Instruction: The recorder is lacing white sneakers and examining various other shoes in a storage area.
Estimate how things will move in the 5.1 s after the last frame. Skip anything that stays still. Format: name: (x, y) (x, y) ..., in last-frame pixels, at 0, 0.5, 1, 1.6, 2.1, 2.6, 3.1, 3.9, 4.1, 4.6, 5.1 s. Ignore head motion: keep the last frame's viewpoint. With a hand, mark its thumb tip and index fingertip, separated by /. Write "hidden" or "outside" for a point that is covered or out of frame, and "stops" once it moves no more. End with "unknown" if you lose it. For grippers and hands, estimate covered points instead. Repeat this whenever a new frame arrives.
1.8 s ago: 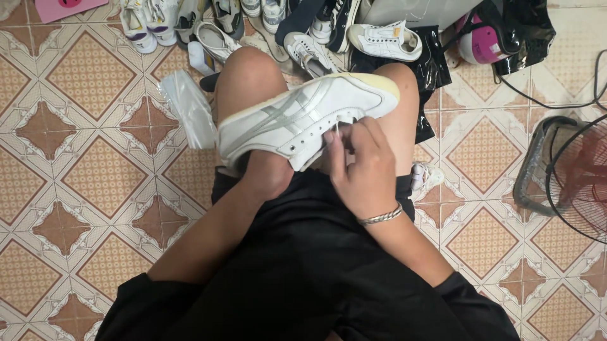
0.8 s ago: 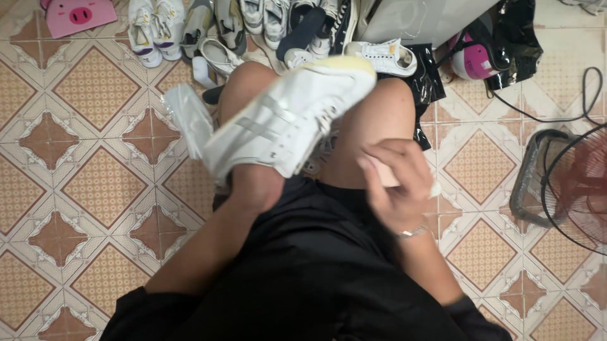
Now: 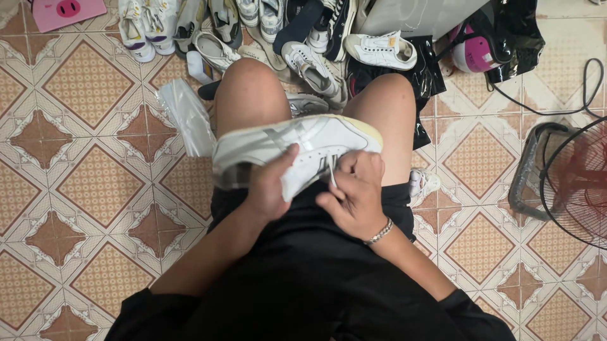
white sneaker with silver stripes: (296, 150) (250, 116) (241, 119) (283, 150) (234, 118) (203, 98) (290, 139) (93, 110) (155, 106) (253, 151) (240, 143)
white shoelace: (333, 169) (342, 186) (357, 195) (322, 172) (352, 149) (351, 134) (337, 137) (349, 163) (334, 154) (296, 158) (297, 194)
left hand: (294, 153)/(304, 134) (243, 115)/(257, 103) (253, 124)/(261, 111) (286, 157)/(298, 141) (232, 130)/(232, 107) (209, 116)/(208, 87) (298, 155)/(309, 133) (56, 119)/(70, 90) (110, 129)/(122, 105) (244, 149)/(255, 137) (233, 151)/(225, 138)
right hand: (321, 189)/(343, 188) (423, 292)/(411, 269) (516, 305)/(478, 294) (330, 157)/(336, 163) (417, 168)/(420, 180) (425, 173)/(440, 197) (336, 138)/(345, 130) (596, 230)/(574, 229) (588, 203)/(556, 212) (281, 169)/(291, 154) (288, 215)/(291, 214)

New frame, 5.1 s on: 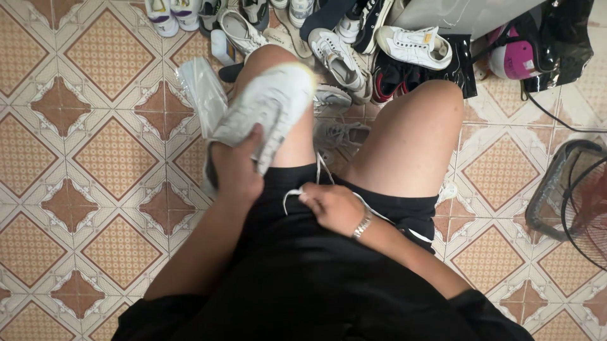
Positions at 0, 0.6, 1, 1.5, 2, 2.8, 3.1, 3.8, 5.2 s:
white sneaker with silver stripes: (264, 118) (175, 117) (208, 121) (223, 114) stops
white shoelace: (318, 180) (465, 202) (477, 223) (446, 162) (351, 123) (341, 122) (338, 111) (363, 153) hidden
left hand: (258, 128)/(251, 112) (168, 134)/(170, 121) (199, 146)/(205, 138) (131, 79)/(131, 69) (347, 145)/(343, 105) (343, 103)/(349, 111) (329, 99)/(325, 97) (277, 79)/(280, 88) (352, 114)/(350, 110)
right hand: (306, 200)/(309, 200) (539, 204)/(526, 214) (537, 227)/(533, 235) (458, 135)/(460, 151) (361, 109)/(355, 123) (337, 129)/(344, 129) (350, 129)/(354, 138) (364, 165)/(381, 155) (355, 118)/(369, 114)

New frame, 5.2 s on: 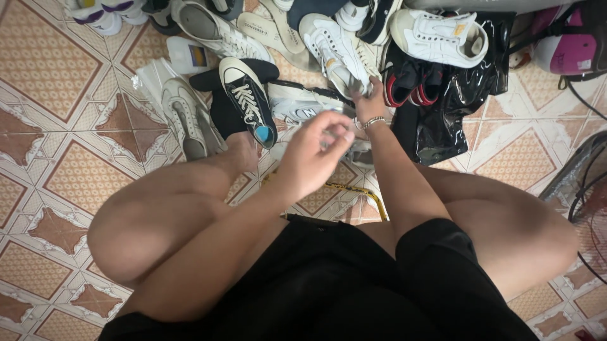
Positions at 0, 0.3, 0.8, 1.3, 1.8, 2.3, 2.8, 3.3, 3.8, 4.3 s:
white laceless sneaker with yellow tongue label: (334, 55) (307, 47) (308, 66) stops
cream Saint Laurent sneaker: (370, 59) (370, 59) (360, 66) (384, 41) (369, 53) (383, 52) (408, 48) (411, 49) (412, 53) (405, 48)
left hand: (352, 136)/(350, 124) (361, 142)/(356, 126) (357, 138)/(354, 121) (329, 70)/(323, 25) (351, 92)/(355, 35) (378, 101)/(359, 14) (397, 109)/(370, 12) (400, 108)/(380, 11) (398, 97)/(381, 7) (389, 83)/(375, 7)
right hand: (354, 87)/(372, 78) (337, 87)/(345, 80) (369, 103)/(369, 94) (427, 127)/(420, 112) (394, 155)/(402, 144) (390, 151)/(407, 108) (395, 140)/(418, 84) (396, 143)/(415, 88) (403, 139)/(422, 81) (409, 128)/(420, 73)

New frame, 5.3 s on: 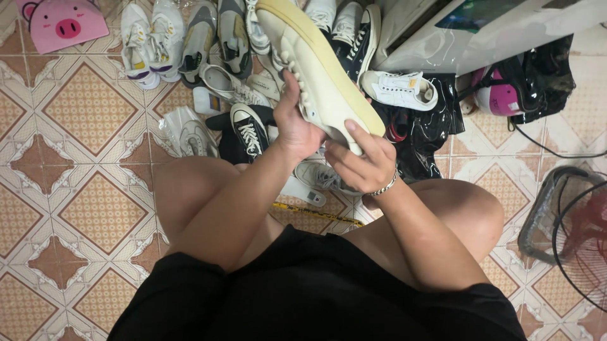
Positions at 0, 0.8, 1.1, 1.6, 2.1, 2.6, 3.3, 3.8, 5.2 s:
cream Saint Laurent sneaker: (321, 76) (360, 128) (369, 126) (378, 121) (395, 112) (396, 110) (382, 90) (350, 79) (217, 72)
left hand: (281, 72)/(336, 65) (352, 97)/(375, 120) (351, 94)/(374, 125) (349, 90)/(376, 120) (361, 120)/(375, 98) (368, 119)/(378, 90) (361, 108)/(349, 93) (331, 70)/(333, 64) (185, 88)/(189, 72)
right hand: (333, 147)/(331, 150) (395, 118)/(381, 84) (409, 109)/(394, 83) (420, 100)/(403, 79) (442, 91)/(423, 80) (435, 90)/(421, 77) (420, 73)/(414, 56) (372, 101)/(410, 74) (406, 93)/(403, 90)

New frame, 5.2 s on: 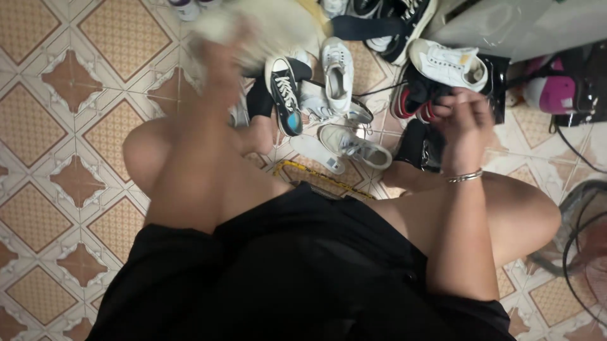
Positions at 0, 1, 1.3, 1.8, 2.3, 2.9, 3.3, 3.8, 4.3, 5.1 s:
cream Saint Laurent sneaker: (261, 30) (376, 146) (374, 140) (392, 126) (391, 93) (507, 134) (491, 194) (482, 182) stops
chunky white sneaker with lavender tongue: hidden hidden hidden hidden hidden hidden (424, 213) (426, 218) (421, 226) hidden
left hand: (230, 39)/(235, 23) (376, 174)/(387, 162) (388, 173)/(392, 145) (426, 129)/(419, 99) (428, 81)/(407, 86) (277, 50)/(278, 37) unknown
right hand: (462, 99)/(458, 95) (370, 120)/(356, 115) (378, 113)/(361, 104) (411, 110)/(406, 88) (382, 148)/(385, 120) (533, 199)/(518, 184) (487, 221)/(472, 210) (389, 213)/(402, 218) (385, 217)/(391, 226) (439, 216)/(444, 215)

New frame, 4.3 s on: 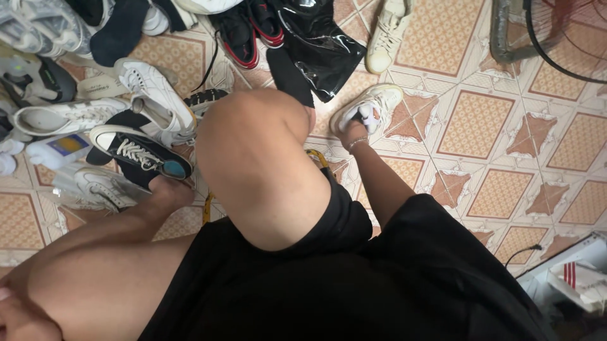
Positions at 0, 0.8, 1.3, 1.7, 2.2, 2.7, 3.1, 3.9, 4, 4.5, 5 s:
white laced low-top sneaker: (68, 117) (68, 117) (68, 117) (68, 117) (68, 117) (68, 117) (68, 117) (68, 117) (68, 117) (33, 99) (69, 84)
left hand: (15, 273)/(32, 257) (12, 283)/(10, 280) (14, 237)/(0, 244) outside outside outside outside outside outside (135, 166)/(104, 138) (131, 179)/(101, 140)
right hand: (335, 129)/(348, 130) (374, 88)/(378, 81) (356, 30)/(355, 17) (255, 120)/(264, 107) (260, 112)/(268, 101) (211, 123)/(187, 103) (196, 150)/(185, 148) (162, 35)/outside (151, 53)/(122, 4) (108, 107)/(82, 98) (120, 89)/(125, 87)

